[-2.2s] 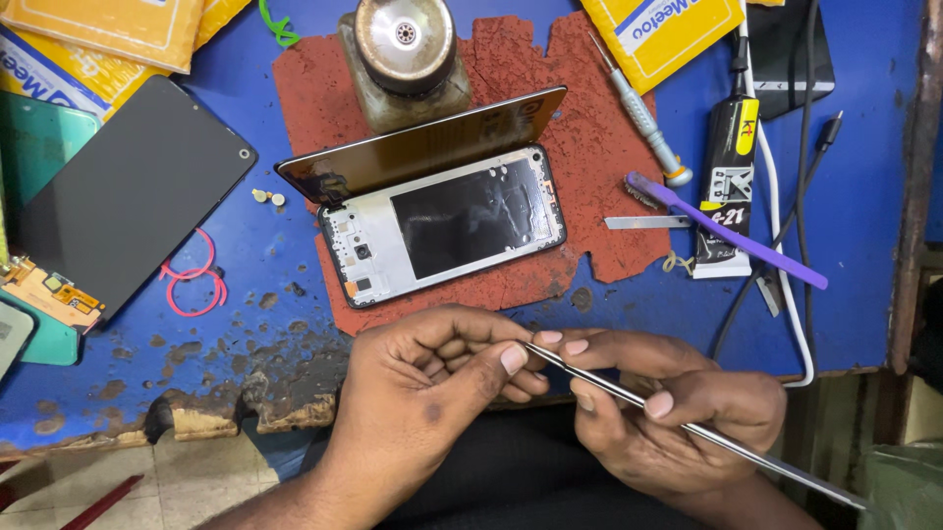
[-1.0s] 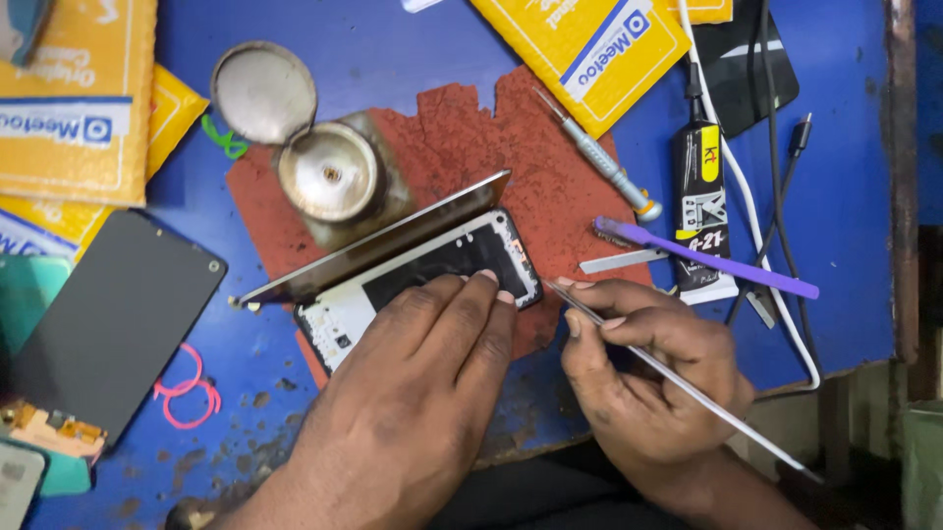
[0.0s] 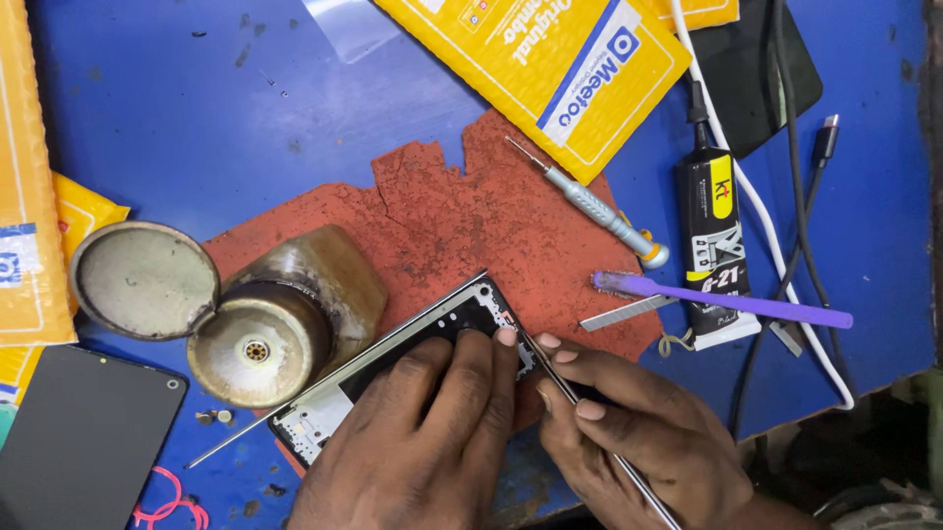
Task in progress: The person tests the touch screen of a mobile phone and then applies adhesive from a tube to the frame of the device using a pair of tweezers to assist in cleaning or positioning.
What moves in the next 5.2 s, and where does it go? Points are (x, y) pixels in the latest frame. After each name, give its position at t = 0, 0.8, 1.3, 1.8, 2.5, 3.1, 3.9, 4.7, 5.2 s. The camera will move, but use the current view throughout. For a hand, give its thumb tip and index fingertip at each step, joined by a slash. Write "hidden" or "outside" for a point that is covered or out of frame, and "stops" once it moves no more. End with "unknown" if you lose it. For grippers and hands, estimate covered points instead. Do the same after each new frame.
long metal tweezers: (611, 452) (608, 463) (616, 460) (640, 446) (658, 444) (698, 435) (672, 516) (648, 474) (645, 430)
left hand: (482, 421)/(500, 333) (483, 421)/(506, 330) (480, 424)/(505, 329) (482, 426)/(508, 331) (473, 431)/(504, 332) (480, 445)/(501, 355) (418, 522)/(443, 442) outside/(444, 502) (487, 527)/(500, 513)
right hand: (547, 413)/(564, 387) (539, 405)/(566, 391) (554, 421)/(586, 401) (562, 405)/(607, 391) (575, 408)/(616, 392) (597, 396)/(641, 379) (564, 486)/(590, 477) (559, 482)/(596, 461) (585, 462)/(610, 423)

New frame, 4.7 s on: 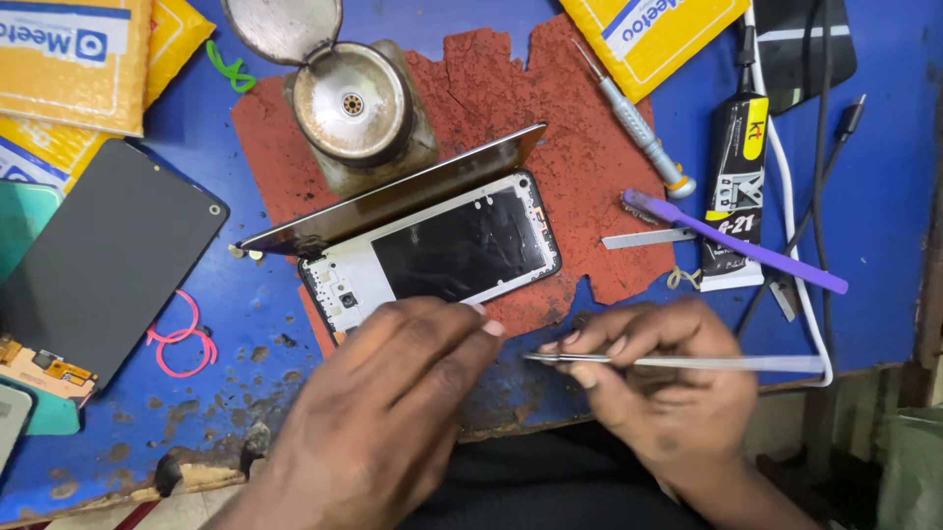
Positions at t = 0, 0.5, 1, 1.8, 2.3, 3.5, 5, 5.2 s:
long metal tweezers: (673, 361) (678, 316) (723, 385) (728, 349) (739, 317) (638, 331) (710, 307) (715, 311)
left hand: (452, 398)/(491, 329) (519, 379)/(540, 351) (533, 364)/(534, 337) (524, 354)/(531, 320) (501, 341)/(534, 253) (537, 278)/(547, 200) (517, 286)/(551, 194) (521, 280)/(548, 196)
right hand: (584, 370)/(624, 347) (616, 342)/(643, 311) (614, 375)/(671, 355) (629, 349)/(685, 329) (638, 296)/(696, 290) (576, 304)/(605, 268) (607, 273)/(660, 251) (611, 275)/(661, 253)

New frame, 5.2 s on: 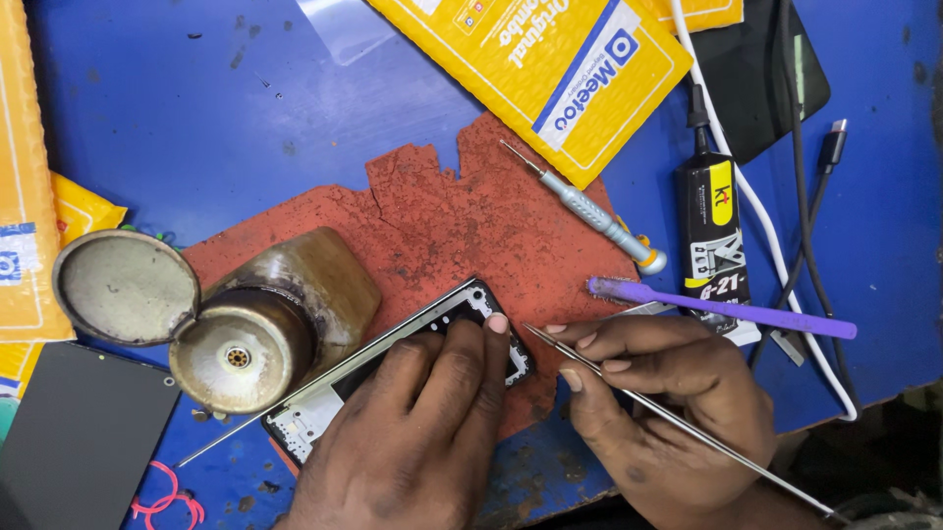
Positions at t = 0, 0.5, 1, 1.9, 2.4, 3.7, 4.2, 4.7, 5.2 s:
long metal tweezers: (684, 424) (693, 419) (684, 423) (685, 423) (672, 429) (633, 449) stops
left hand: (476, 404)/(491, 315) (462, 425)/(483, 328) (468, 419)/(483, 327) (460, 426)/(474, 342) (465, 415)/(472, 350) (462, 431)/(467, 358) (452, 436)/(466, 355) (505, 406)/(481, 327) (497, 412)/(488, 329)
right hand: (574, 375)/(621, 359) (580, 365)/(629, 356) (574, 371)/(621, 361) (576, 367)/(624, 360) (568, 381)/(614, 369) (534, 389)/(579, 380) stops

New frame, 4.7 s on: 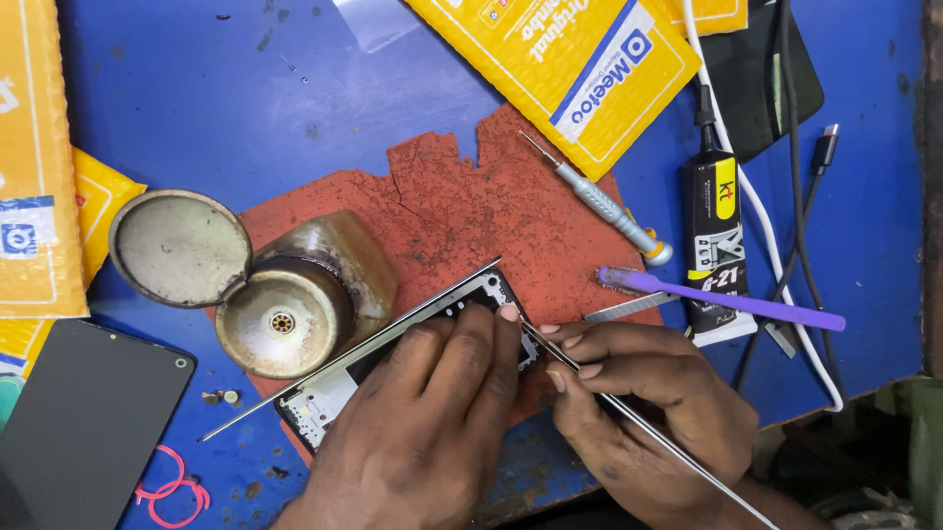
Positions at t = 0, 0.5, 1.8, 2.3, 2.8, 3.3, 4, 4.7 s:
long metal tweezers: (650, 428) (652, 428) (624, 432) (607, 447) (615, 442) (606, 443) stops
left hand: (524, 389)/(503, 310) (516, 395)/(509, 312) (482, 412)/(492, 322) (474, 410)/(489, 325) (479, 413)/(492, 321) (486, 411)/(501, 313) (485, 403)/(503, 313) (498, 401)/(502, 316)
right hand: (553, 371)/(595, 364) (552, 370)/(597, 363) (547, 382)/(586, 377) (549, 385)/(574, 391) (552, 378)/(585, 381) (551, 387)/(569, 384) stops

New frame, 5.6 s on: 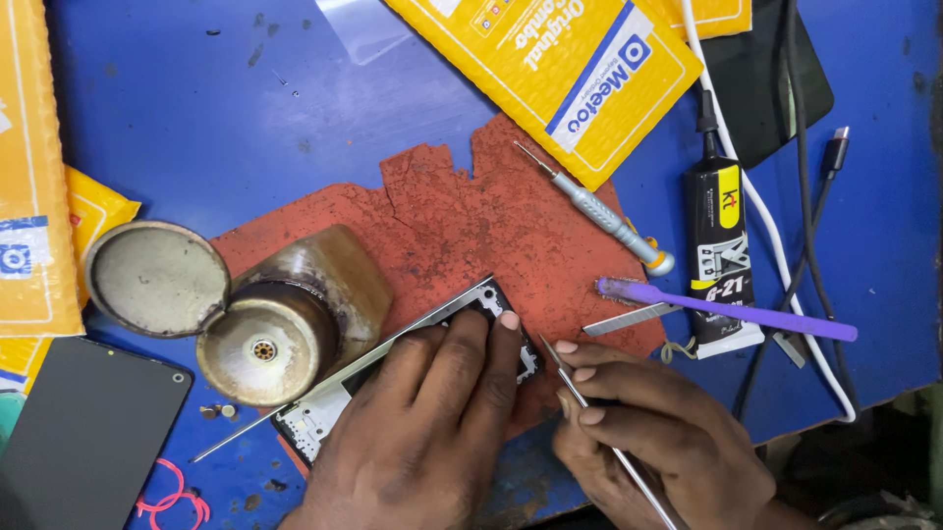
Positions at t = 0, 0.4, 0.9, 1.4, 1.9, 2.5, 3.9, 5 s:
long metal tweezers: (623, 459) (629, 455) (641, 445) (638, 440) (637, 443) stops
left hand: (477, 415)/(498, 316) (478, 412)/(499, 311) (473, 419)/(496, 317) (481, 416)/(504, 322) (482, 421)/(505, 324) (475, 415)/(497, 318) (483, 423)/(508, 336) (484, 419)/(508, 333)

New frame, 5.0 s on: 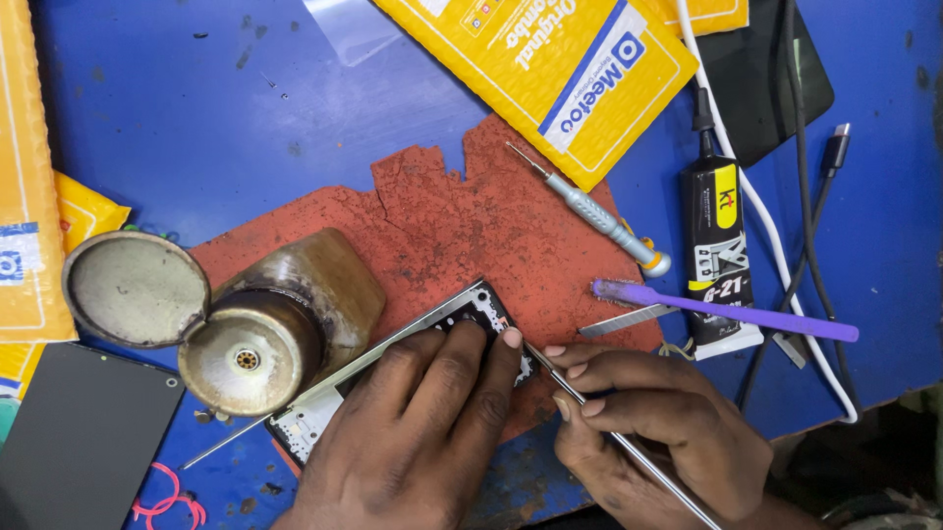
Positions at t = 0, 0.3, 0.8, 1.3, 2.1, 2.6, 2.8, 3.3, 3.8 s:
right hand: (554, 398)/(598, 398) (560, 395)/(606, 393) (562, 392)/(605, 394) (557, 398)/(597, 395) (543, 388)/(580, 379) stops

